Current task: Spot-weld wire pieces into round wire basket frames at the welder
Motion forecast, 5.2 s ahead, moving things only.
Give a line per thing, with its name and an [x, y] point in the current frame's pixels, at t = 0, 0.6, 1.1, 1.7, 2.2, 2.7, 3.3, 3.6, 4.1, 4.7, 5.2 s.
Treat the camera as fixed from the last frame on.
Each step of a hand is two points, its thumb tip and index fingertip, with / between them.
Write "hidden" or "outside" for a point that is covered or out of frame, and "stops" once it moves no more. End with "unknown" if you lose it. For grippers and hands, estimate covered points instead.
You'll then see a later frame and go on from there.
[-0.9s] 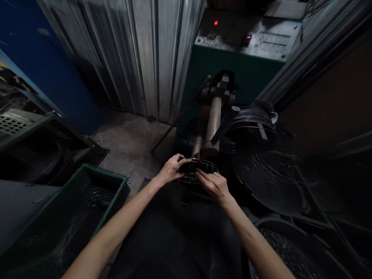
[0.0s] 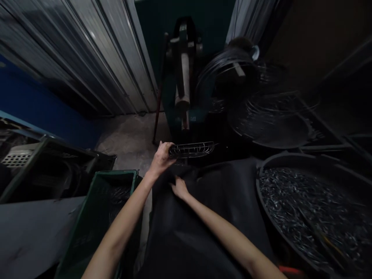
round wire basket frame: [191, 150] [185, 176] [197, 190] [182, 184] [188, 135] [180, 153] [177, 154] [176, 155] [173, 151] [172, 153] [170, 151]
left hand: [173, 158]/[174, 147] [162, 196]/[166, 195] [162, 204]/[168, 211] [154, 178]/[168, 166] [151, 129]/[163, 134] [159, 138]/[169, 137] [159, 145]/[169, 143] [159, 145]/[169, 143] [154, 145]/[164, 144] [156, 144]/[166, 143] [153, 145]/[162, 142]
right hand: [169, 184]/[172, 178] [196, 247]/[190, 244] [201, 147]/[200, 146] [196, 146]/[195, 147] [193, 132]/[197, 133] [192, 118]/[195, 119] [190, 116]/[189, 116] [189, 115]/[188, 115] [195, 119]/[195, 121] [197, 119]/[196, 119] [192, 118]/[191, 117]

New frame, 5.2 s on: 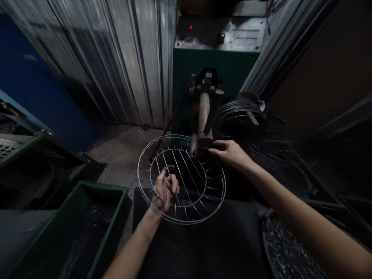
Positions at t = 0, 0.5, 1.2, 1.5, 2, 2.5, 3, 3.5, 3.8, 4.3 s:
round wire basket frame: [181, 179] [182, 178] [182, 175] [181, 176] [179, 172] [179, 170] [178, 170] [176, 169] [175, 167] [177, 170]
left hand: [166, 169]/[175, 168] [167, 165]/[177, 166] [164, 161]/[170, 165] [165, 163]/[171, 167] [164, 161]/[169, 165] [166, 163]/[169, 168] [166, 163]/[169, 167] [164, 161]/[167, 165] [162, 158]/[165, 162] [167, 161]/[168, 168]
right hand: [210, 149]/[207, 147] [214, 148]/[213, 147] [211, 150]/[210, 151] [212, 153]/[211, 149] [209, 148]/[208, 144] [211, 151]/[215, 151] [212, 155]/[212, 151] [204, 157]/[203, 157] [204, 155]/[203, 156] [210, 163]/[210, 162]

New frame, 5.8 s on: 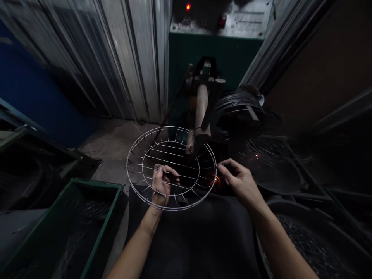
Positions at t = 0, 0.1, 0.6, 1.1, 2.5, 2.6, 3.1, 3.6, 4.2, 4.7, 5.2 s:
round wire basket frame: [171, 167] [170, 167] [169, 161] [168, 161] [169, 164] [169, 163] [170, 160] [168, 161] [169, 167] stops
left hand: [162, 166]/[164, 172] [161, 166]/[164, 172] [161, 161]/[163, 166] [163, 164]/[166, 169] [163, 167]/[169, 170] [163, 166]/[169, 171] [164, 163]/[166, 168] [166, 173]/[160, 154] [164, 154]/[163, 154] [162, 152]/[161, 153] [162, 156]/[161, 157]
right hand: [218, 165]/[219, 171] [214, 163]/[216, 168] [209, 156]/[211, 161] [208, 153]/[211, 159] [207, 151]/[211, 157] [207, 153]/[211, 159] [205, 150]/[209, 156] [207, 164]/[211, 163] [211, 164]/[213, 165] [205, 152]/[207, 153] [209, 153]/[211, 155]

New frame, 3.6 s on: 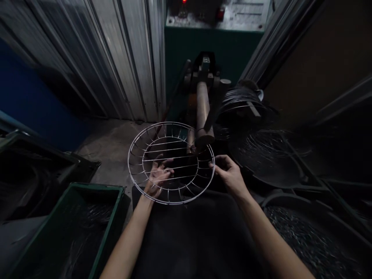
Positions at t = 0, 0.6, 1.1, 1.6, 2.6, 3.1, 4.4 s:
round wire basket frame: [171, 162] [173, 169] [172, 164] [173, 166] [175, 168] stops
left hand: [171, 175]/[162, 155] [167, 155]/[166, 156] [165, 154]/[164, 154] [166, 158]/[164, 159] [169, 158]/[178, 155] [177, 156]/[181, 151] [176, 152]/[178, 152]
right hand: [212, 165]/[215, 162] [216, 164]/[218, 165] [210, 152]/[211, 152] [214, 153]/[216, 154] [217, 160]/[219, 159] [212, 158]/[213, 155] [219, 159]/[221, 163]

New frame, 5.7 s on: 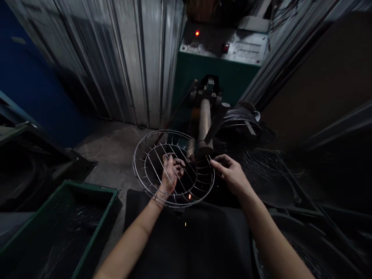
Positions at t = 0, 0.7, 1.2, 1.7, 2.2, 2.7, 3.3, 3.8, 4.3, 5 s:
round wire basket frame: [174, 168] [171, 165] [172, 165] [171, 165] [172, 165] [172, 159] stops
left hand: [172, 153]/[174, 157] [171, 153]/[172, 156] [169, 153]/[170, 158] [163, 160]/[169, 158] [165, 164]/[170, 157] [169, 158]/[169, 153] [174, 161]/[171, 156] [175, 158]/[170, 159] [175, 160]/[169, 160] [172, 156]/[170, 158]
right hand: [211, 160]/[214, 163] [209, 159]/[211, 157] [208, 159]/[210, 154] [209, 161]/[211, 155] [208, 159]/[210, 152] [205, 148]/[206, 142] [206, 147]/[207, 140] [208, 156]/[210, 154] [212, 154]/[213, 153] [233, 187]/[232, 187]

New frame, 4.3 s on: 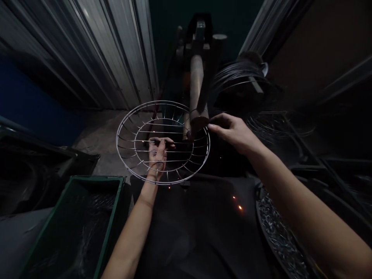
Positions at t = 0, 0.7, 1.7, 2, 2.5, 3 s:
left hand: [165, 141]/[160, 143] [161, 137]/[161, 140] [162, 137]/[163, 139] [163, 134]/[165, 136] [161, 135]/[163, 136] [162, 135]/[161, 137]
right hand: [208, 127]/[210, 126] [234, 159]/[234, 158] [225, 147]/[224, 146] [228, 151]/[226, 150] [230, 153]/[229, 152] [233, 166]/[232, 164]

